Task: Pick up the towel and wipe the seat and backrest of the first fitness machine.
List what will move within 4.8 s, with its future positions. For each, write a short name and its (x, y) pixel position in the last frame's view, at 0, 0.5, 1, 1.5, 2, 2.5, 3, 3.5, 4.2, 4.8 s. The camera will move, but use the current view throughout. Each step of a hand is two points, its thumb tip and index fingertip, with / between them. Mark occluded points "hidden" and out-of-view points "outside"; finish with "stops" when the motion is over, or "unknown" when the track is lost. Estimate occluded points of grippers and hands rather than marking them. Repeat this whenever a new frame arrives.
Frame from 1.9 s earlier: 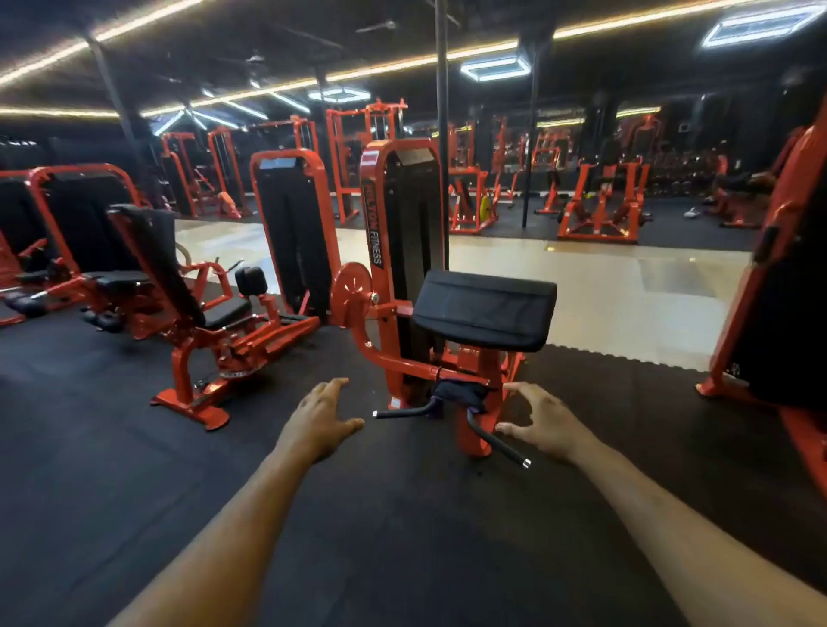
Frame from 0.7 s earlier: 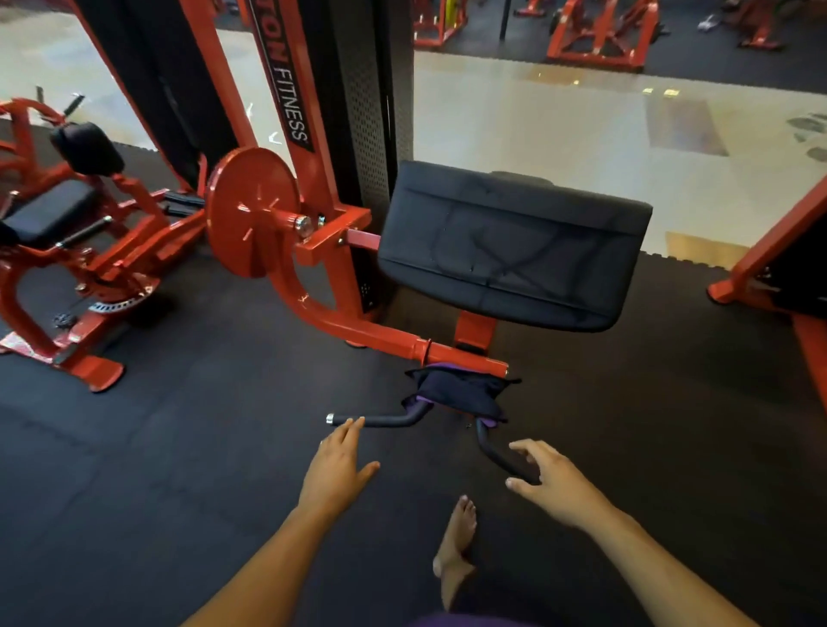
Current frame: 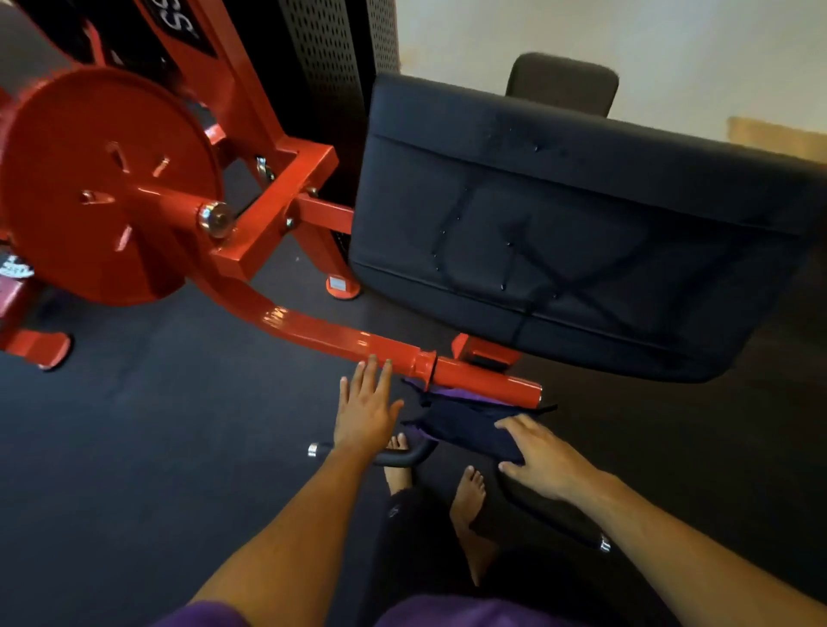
purple and black towel: (468, 423) (468, 423) (444, 417) (496, 463) (597, 534) outside outside outside outside outside
left hand: (398, 400)/(383, 360) (377, 368)/(385, 337) (375, 368)/(385, 334) (471, 456)/(472, 425) (514, 475)/(525, 466) outside outside outside outside outside
right hand: (498, 465)/(497, 423) (455, 428)/(448, 397) (457, 421)/(458, 413) (521, 448)/(511, 439) (620, 471)/(629, 472) (706, 626)/(687, 620) outside outside outside outside

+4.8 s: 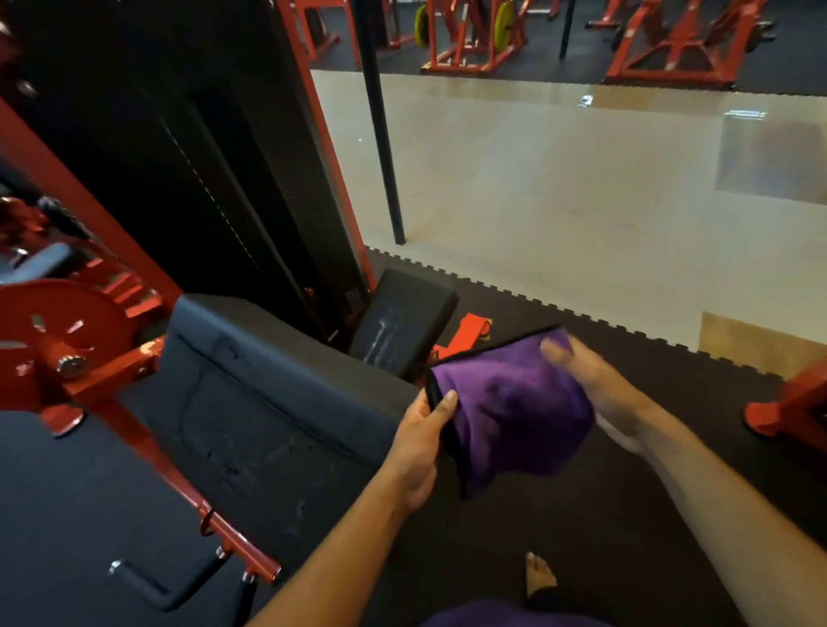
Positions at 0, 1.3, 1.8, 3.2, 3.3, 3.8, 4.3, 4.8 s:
purple and black towel: (510, 407) (377, 245) (389, 254) (394, 264) (425, 267) (395, 261) (402, 268) (388, 249)
left hand: (466, 408)/(467, 390) (331, 259)/(329, 241) (344, 282)/(351, 257) (419, 313)/(394, 309) (419, 313)/(393, 309) (419, 313)/(394, 311) (407, 312)/(387, 308) (341, 321)/(315, 303)
right hand: (537, 351)/(530, 338) (385, 214)/(375, 194) (393, 226)/(383, 230) (399, 270)/(390, 263) (435, 282)/(422, 269) (399, 269)/(387, 258) (404, 274)/(392, 269) (410, 254)/(388, 254)

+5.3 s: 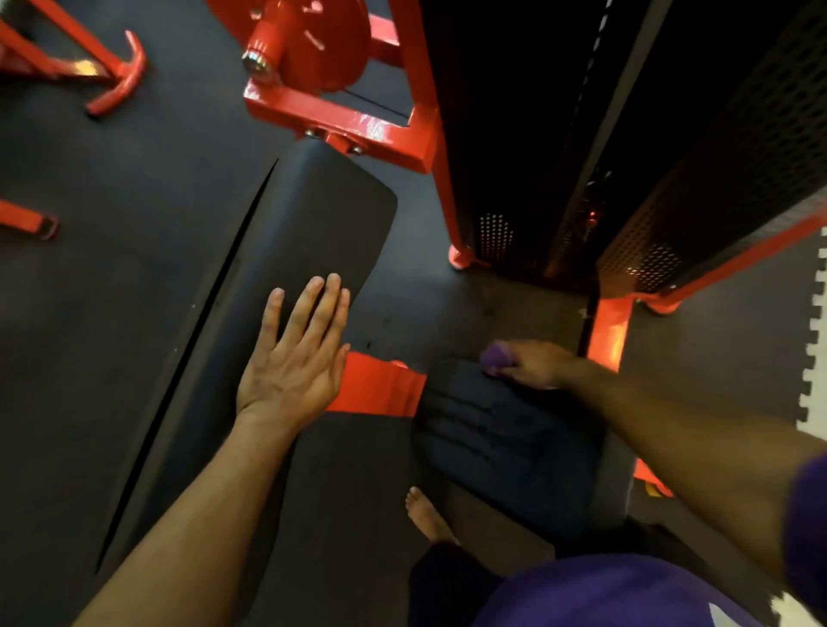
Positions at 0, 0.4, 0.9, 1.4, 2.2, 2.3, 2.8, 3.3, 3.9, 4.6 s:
purple and black towel: (500, 358) (574, 373) (445, 345) (566, 371) (449, 356) (468, 363) (499, 389) (423, 441) (439, 438) (545, 471)
left hand: (343, 342)/(338, 288) (343, 338)/(339, 284) (344, 340)/(339, 288) (338, 338)/(334, 286) (336, 332)/(338, 284) (335, 337)/(334, 287) (285, 442)/(268, 390) stops
right hand: (493, 368)/(490, 362) (577, 398)/(563, 374) (442, 362)/(439, 354) (555, 385)/(554, 369) (453, 373)/(450, 376) (468, 381)/(460, 375) (509, 445)/(483, 396) (461, 478)/(427, 452) (479, 465)/(445, 453) (574, 545)/(537, 486)

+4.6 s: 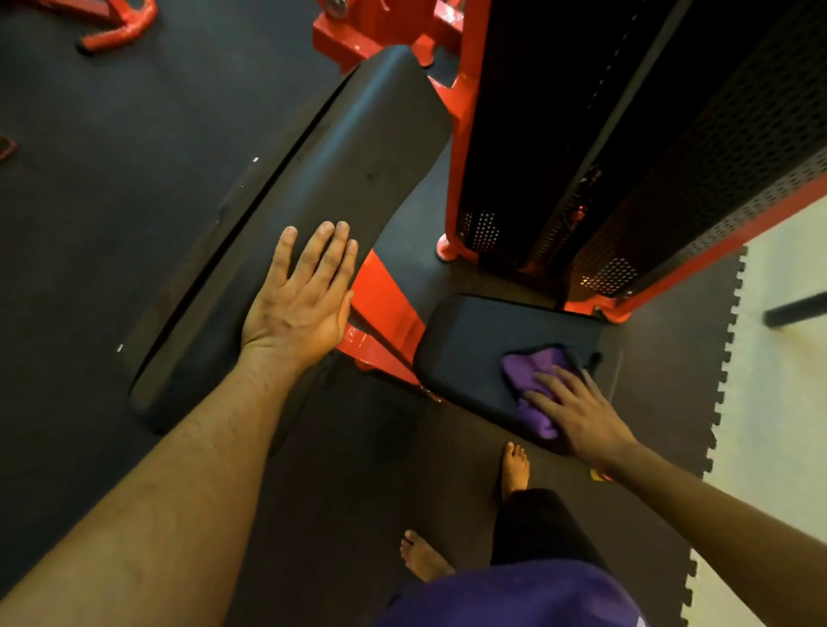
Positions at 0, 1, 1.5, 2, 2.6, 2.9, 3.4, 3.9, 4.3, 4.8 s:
purple and black towel: (541, 384) (450, 359) (466, 323) (407, 372) (410, 373) (417, 337) (406, 407) (424, 397) (488, 425) (481, 416)
left hand: (346, 285)/(345, 232) (349, 286)/(347, 232) (348, 284)/(347, 231) (346, 283)/(346, 231) (347, 281)/(346, 229) (345, 283)/(344, 232) (348, 290)/(350, 238) (348, 296)/(364, 249) (352, 295)/(371, 255) (356, 308)/(390, 271)
right hand: (561, 448)/(534, 396) (469, 409)/(446, 380) (488, 365)/(460, 338) (408, 394)/(415, 381) (411, 390)/(408, 381) (410, 355)/(411, 351) (394, 389)/(397, 388) (453, 398)/(421, 395) (514, 439)/(504, 431) (494, 422)/(499, 439)

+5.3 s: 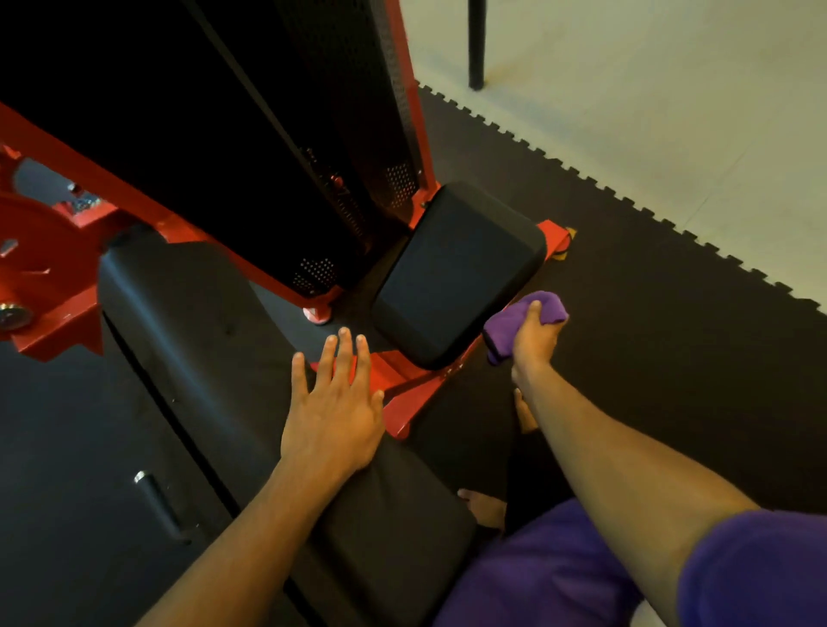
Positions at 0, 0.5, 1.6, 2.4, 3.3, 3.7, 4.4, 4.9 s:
purple and black towel: (522, 322) (530, 268) (538, 270) (436, 340) (238, 339) (166, 203) (133, 237) (133, 238)
left hand: (375, 383)/(354, 331) (463, 278)/(470, 239) (463, 289)/(470, 245) (288, 347)/(260, 297) (227, 417)/(173, 403) (228, 384)/(160, 401) (165, 292)/(102, 320) (161, 284)/(99, 307)
right hand: (529, 307)/(530, 304) (515, 269)/(537, 251) (534, 269)/(544, 254) (428, 329)/(425, 312) (264, 352)/(225, 356) (165, 205)/(148, 223) (114, 257)/(101, 257) (100, 253)/(96, 259)

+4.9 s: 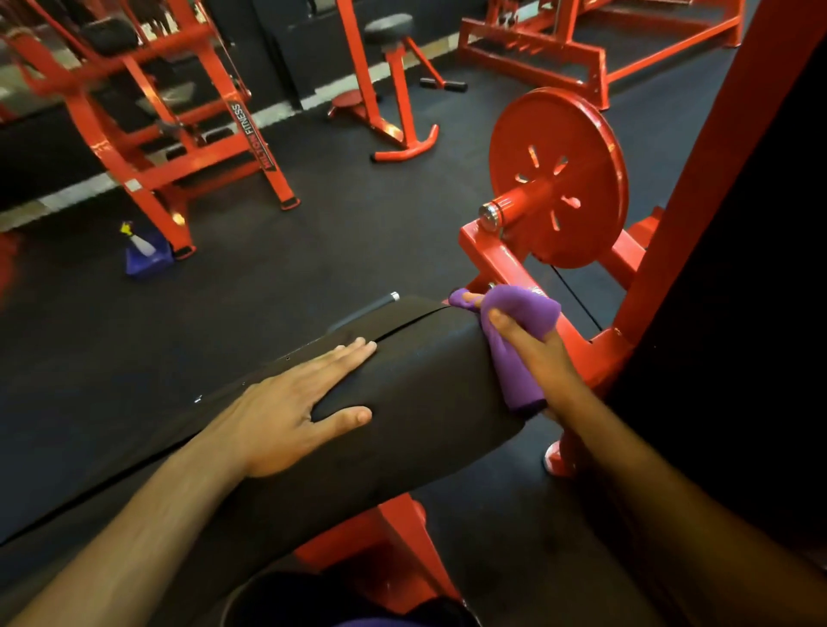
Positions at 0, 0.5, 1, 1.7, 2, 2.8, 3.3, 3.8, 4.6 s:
purple and black towel: (517, 340) (528, 358) (446, 283) (436, 280) (425, 282) (433, 394) (443, 390) (455, 380) (238, 460)
left hand: (369, 412)/(380, 334) (374, 411)/(382, 335) (392, 378)/(391, 328) (384, 379)/(380, 323) (382, 376)/(376, 322) (264, 460)/(238, 402) (231, 505)/(197, 443) (215, 525)/(163, 466) (109, 574)/(35, 529)
right hand: (487, 312)/(490, 303) (507, 340)/(506, 344) (430, 281)/(428, 275) (427, 288)/(423, 280) (415, 294)/(412, 290) (410, 411)/(415, 341) (434, 408)/(428, 343) (450, 385)/(439, 325) (228, 516)/(206, 438)

